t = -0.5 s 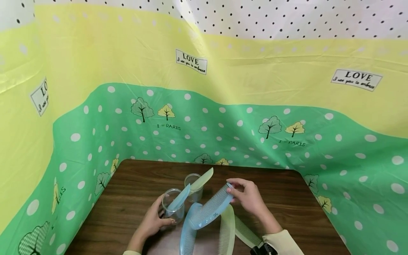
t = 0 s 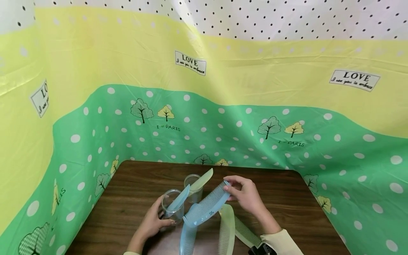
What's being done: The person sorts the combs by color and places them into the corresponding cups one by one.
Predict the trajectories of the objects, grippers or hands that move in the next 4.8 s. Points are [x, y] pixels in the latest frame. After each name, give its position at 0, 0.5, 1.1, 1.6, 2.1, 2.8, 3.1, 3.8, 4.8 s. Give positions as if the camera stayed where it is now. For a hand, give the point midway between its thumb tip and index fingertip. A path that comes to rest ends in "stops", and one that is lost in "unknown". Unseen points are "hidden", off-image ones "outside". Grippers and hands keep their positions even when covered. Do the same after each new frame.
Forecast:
blue plastic comb: [207, 205] [203, 202] [196, 199] [191, 196] [188, 194] [183, 195] [181, 196] [179, 198] [178, 200]
right hand: [230, 185] [227, 182] [219, 180] [215, 179] [211, 179] [201, 181] [196, 182] [192, 185] [192, 188]

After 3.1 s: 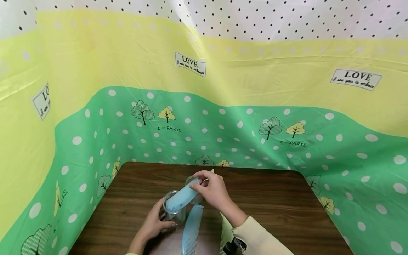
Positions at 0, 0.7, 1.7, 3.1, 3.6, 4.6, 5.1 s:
right hand: [197, 183] [193, 186] [193, 189] [223, 197] [227, 202] [231, 206] [231, 209]

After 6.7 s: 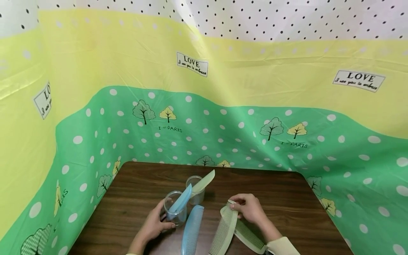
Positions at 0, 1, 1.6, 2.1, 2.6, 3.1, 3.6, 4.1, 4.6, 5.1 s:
pale green plastic comb: [224, 230] [224, 212] [225, 199] [222, 190] [217, 185] [211, 182] [209, 179] [207, 180] [204, 180] [202, 182]
right hand: [236, 204] [246, 193] [247, 183] [246, 175] [240, 172] [234, 171] [231, 170] [226, 169] [221, 169] [217, 170]

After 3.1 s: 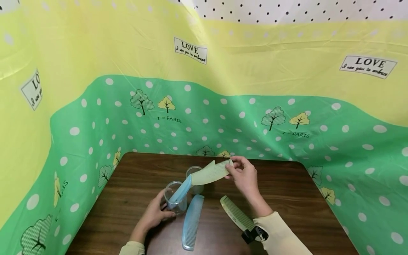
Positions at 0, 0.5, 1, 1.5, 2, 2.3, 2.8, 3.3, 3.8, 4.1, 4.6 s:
pale green plastic comb: [211, 174] [209, 171] [207, 171] [204, 172] stops
right hand: [234, 163] [231, 162] [226, 161] [221, 161] [217, 162] [216, 162] [218, 165] [228, 175] [237, 186] [241, 193] [248, 204]

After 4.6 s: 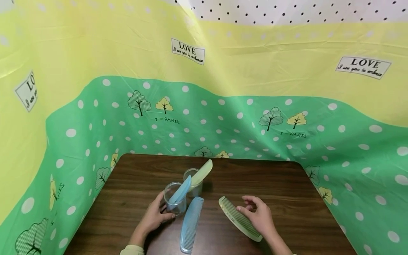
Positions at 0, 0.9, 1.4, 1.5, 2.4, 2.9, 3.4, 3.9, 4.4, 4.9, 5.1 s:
right hand: [246, 204] [252, 220] [252, 227] [251, 228] [251, 229] [252, 228] [261, 219] [261, 213] [260, 210] [258, 206] [259, 204]

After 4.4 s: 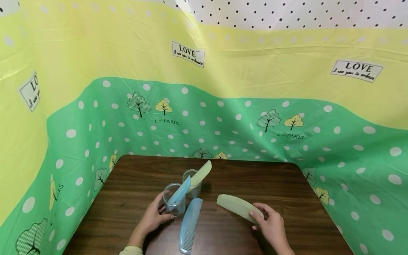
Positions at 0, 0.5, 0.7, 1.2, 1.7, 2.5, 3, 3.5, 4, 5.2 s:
pale green plastic comb: [239, 207] [239, 204] [240, 202] [237, 198] [236, 192] [225, 180] [223, 181] [217, 176] [212, 174] [202, 176]
right hand: [258, 210] [257, 206] [257, 203] [256, 195] [257, 188] [247, 175] [243, 174] [237, 170] [230, 167] [216, 167]

